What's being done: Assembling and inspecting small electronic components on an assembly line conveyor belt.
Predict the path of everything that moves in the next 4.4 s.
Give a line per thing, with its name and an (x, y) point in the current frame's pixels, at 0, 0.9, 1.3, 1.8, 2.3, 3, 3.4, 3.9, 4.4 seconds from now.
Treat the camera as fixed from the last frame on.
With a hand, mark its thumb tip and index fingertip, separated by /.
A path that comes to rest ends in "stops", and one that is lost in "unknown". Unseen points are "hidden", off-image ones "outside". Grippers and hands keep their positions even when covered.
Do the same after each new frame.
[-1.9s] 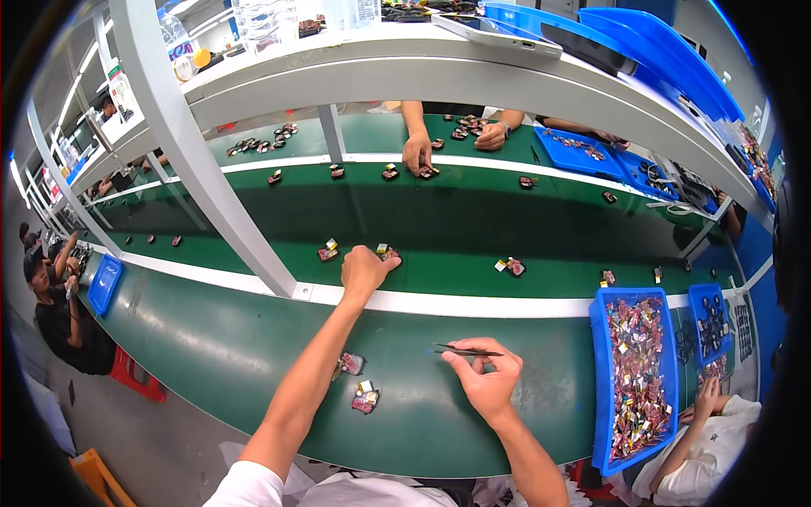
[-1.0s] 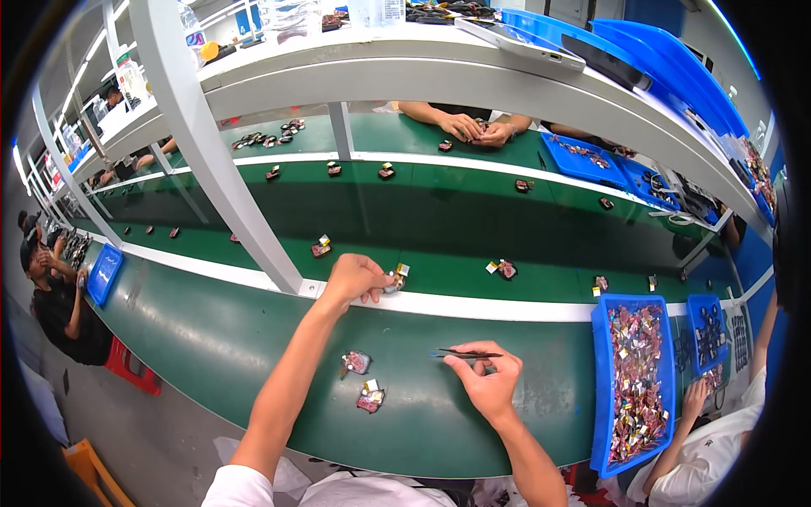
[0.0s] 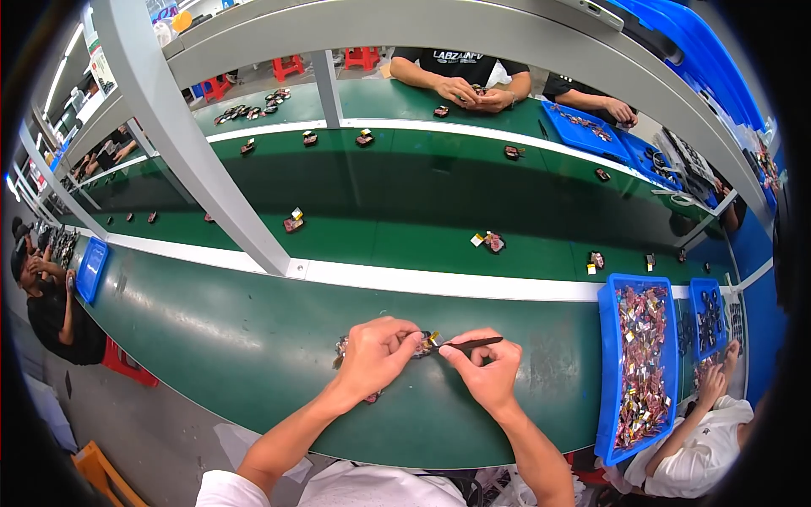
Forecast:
black tweezers: (471, 343) (484, 334) (481, 348) (475, 357) (472, 355) (469, 362) (461, 378) (463, 371) (481, 339)
small circuit module with battery: (424, 342) (430, 341) (438, 343) (434, 344) (432, 347) (424, 345) (426, 346) (432, 349) (327, 221)
left hand: (415, 335)/(415, 330) (420, 336)/(425, 328) (421, 333)/(430, 327) (419, 335)/(430, 330) (420, 339)/(428, 335) (417, 335)/(425, 330) (426, 345)/(427, 333) (424, 336)/(422, 328) (326, 205)/(317, 210)
right hand: (446, 347)/(455, 339) (459, 341)/(469, 332) (453, 352)/(463, 347) (446, 357)/(457, 356) (446, 359)/(456, 355) (441, 362)/(452, 358) (438, 366)/(438, 366) (437, 360)/(439, 362) (460, 337)/(472, 331)

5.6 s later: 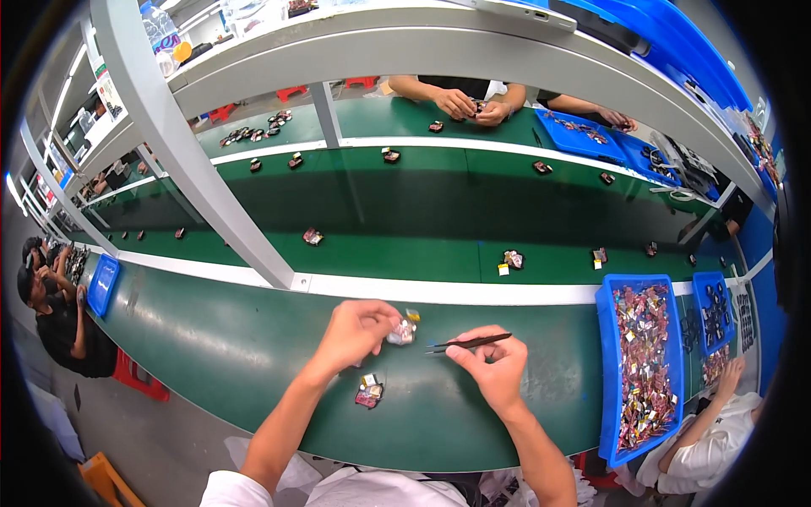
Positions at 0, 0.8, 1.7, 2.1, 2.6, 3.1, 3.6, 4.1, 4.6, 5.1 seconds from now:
black tweezers: (473, 342) (465, 348) (464, 345) (465, 346) (475, 341) (480, 344) (475, 356) stops
small circuit module with battery: (402, 331) (404, 347) (406, 343) (407, 342) (418, 344) (428, 339) (423, 338) (414, 334) (406, 335) (405, 334)
left hand: (394, 320)/(397, 321) (417, 352)/(416, 346) (419, 355)/(420, 350) (420, 353)/(421, 349) (418, 345)/(429, 337) stops
right hand: (451, 347)/(461, 341) (443, 354)/(451, 348) (442, 352)/(450, 348) (444, 353)/(451, 349) (452, 352)/(459, 343) (453, 351)/(462, 345) (445, 359)/(457, 356) stops

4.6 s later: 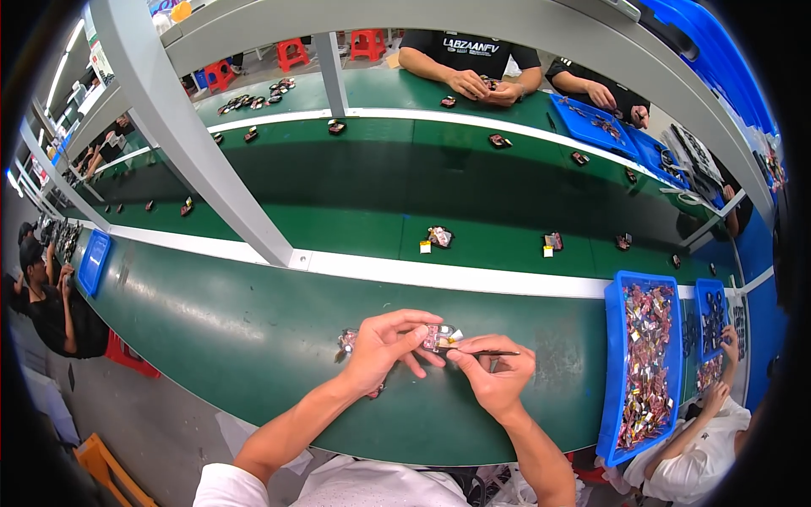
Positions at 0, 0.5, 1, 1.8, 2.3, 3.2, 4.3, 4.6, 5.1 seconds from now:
black tweezers: (483, 352) (482, 352) (477, 352) (474, 366) (473, 355) (481, 332) (478, 340) stops
small circuit module with battery: (438, 338) (437, 337) (430, 334) (439, 345) (437, 330) (301, 220) stops
small circuit module with battery: (438, 237) (438, 237) (438, 237) (438, 237) (438, 237) (438, 237) (426, 344) (430, 343) (433, 346)
left hand: (425, 329)/(439, 320) (423, 329)/(438, 320) (420, 327)/(433, 316) (425, 331)/(435, 318) (414, 302)/(419, 292) (360, 223)/(355, 232) (413, 324)/(408, 322) (416, 329)/(411, 325) (420, 332)/(414, 330)
right hand: (453, 350)/(463, 348) (453, 350)/(462, 347) (451, 351)/(463, 345) (444, 355)/(454, 357) (453, 349)/(460, 350) (465, 333)/(475, 327) (450, 345)/(461, 340) stops

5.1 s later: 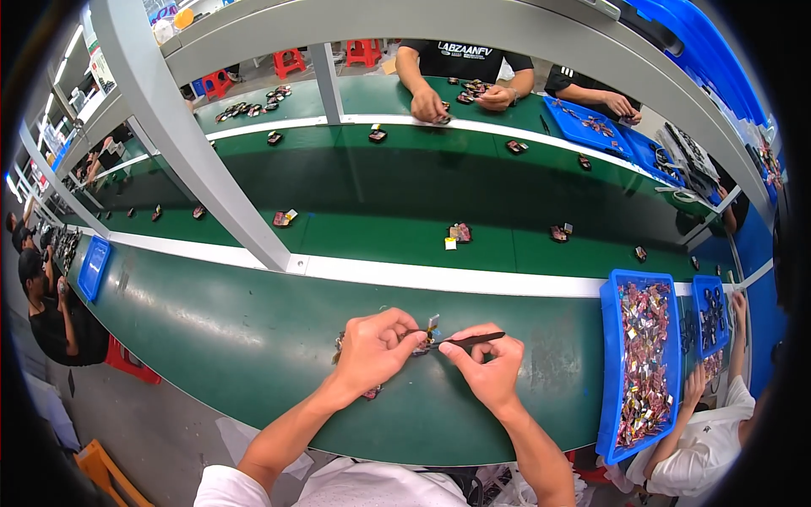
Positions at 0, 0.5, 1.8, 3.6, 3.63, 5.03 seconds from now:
black tweezers: (470, 341) (478, 335) (473, 336) (487, 353) (486, 356) (470, 361)
left hand: (415, 334)/(410, 331) (422, 336)/(415, 334) (421, 341)/(414, 337) (417, 340)/(431, 326) stops
right hand: (446, 343)/(457, 336) (450, 341)/(460, 337) (449, 344)/(457, 339) (455, 351)/(466, 348) (454, 353)/(465, 351) (444, 359)/(457, 355)

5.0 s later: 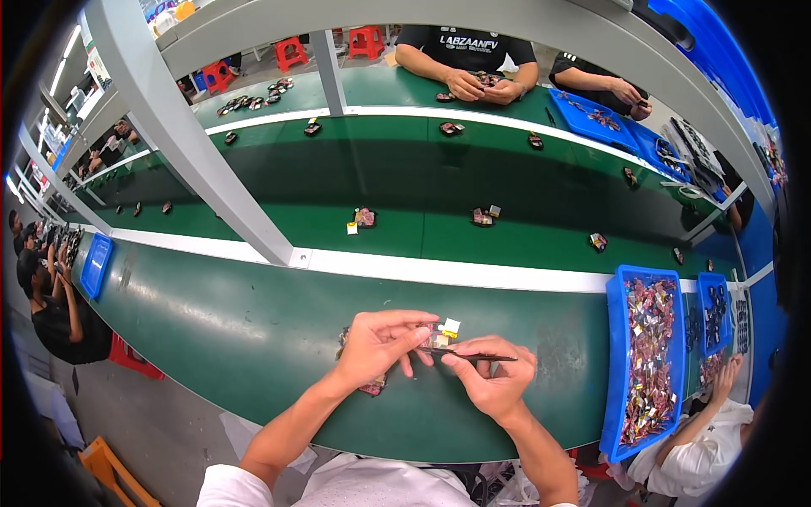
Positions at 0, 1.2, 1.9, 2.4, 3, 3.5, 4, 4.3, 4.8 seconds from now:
black tweezers: (475, 356) (463, 369) (469, 342) (473, 337) (490, 333) (479, 338) (482, 333) stops
small circuit module with battery: (435, 340) (438, 348) (381, 222) stops
small circuit module with battery: (364, 218) (364, 218) (364, 218) (319, 220) (419, 326) (431, 333) (435, 333) (437, 335) (444, 341)
left hand: (425, 332)/(436, 317) (428, 328)/(432, 319) (334, 212)/(334, 197) (321, 224)/(319, 212) (412, 311)/(413, 304) (421, 324)/(427, 314) (424, 327)/(428, 315) (428, 330)/(432, 316) (427, 328)/(439, 319)
right hand: (449, 354)/(462, 350) (442, 354)/(440, 356) (458, 333)/(466, 332) (454, 331)/(464, 329) (471, 336)/(483, 326) (455, 342)/(465, 335) (457, 337)/(466, 331) stops

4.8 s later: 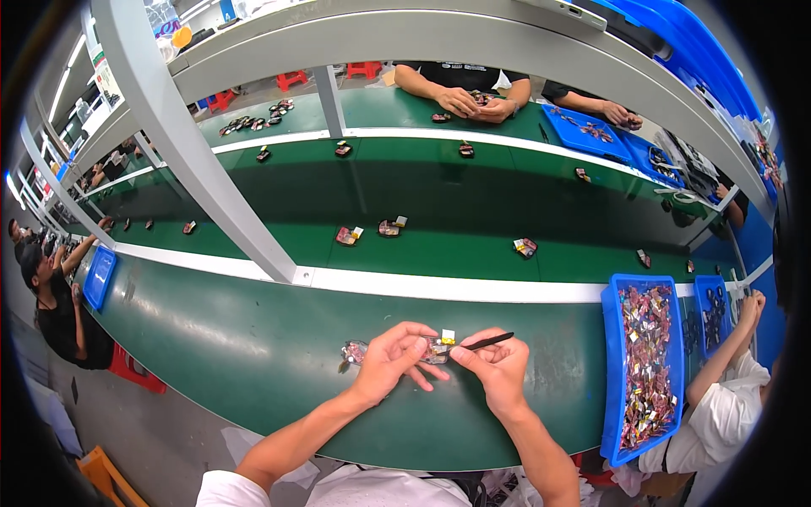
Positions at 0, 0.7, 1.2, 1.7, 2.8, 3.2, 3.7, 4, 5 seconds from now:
black tweezers: (482, 343) (474, 361) (468, 360) (466, 385) (474, 347) (467, 348) (476, 344) (483, 346) (482, 342)
small circuit module with battery: (436, 350) (430, 347) (424, 345) (429, 348) (413, 248) stops
small circuit module with battery: (389, 228) (389, 228) (389, 228) (389, 228) (389, 228) (336, 228) (419, 332) (430, 342) (439, 346)
left hand: (423, 341)/(435, 333) (419, 341)/(430, 328) (416, 340)/(426, 329) (430, 349)/(432, 335) (344, 210)/(336, 203) (332, 223)/(324, 218) (410, 324)/(411, 319) (425, 336)/(424, 328) (433, 344)/(434, 332)
right hand: (456, 349)/(462, 343) (450, 358)/(460, 355) (443, 360)/(454, 354) (443, 369)/(443, 372) (459, 344)/(470, 340) stops

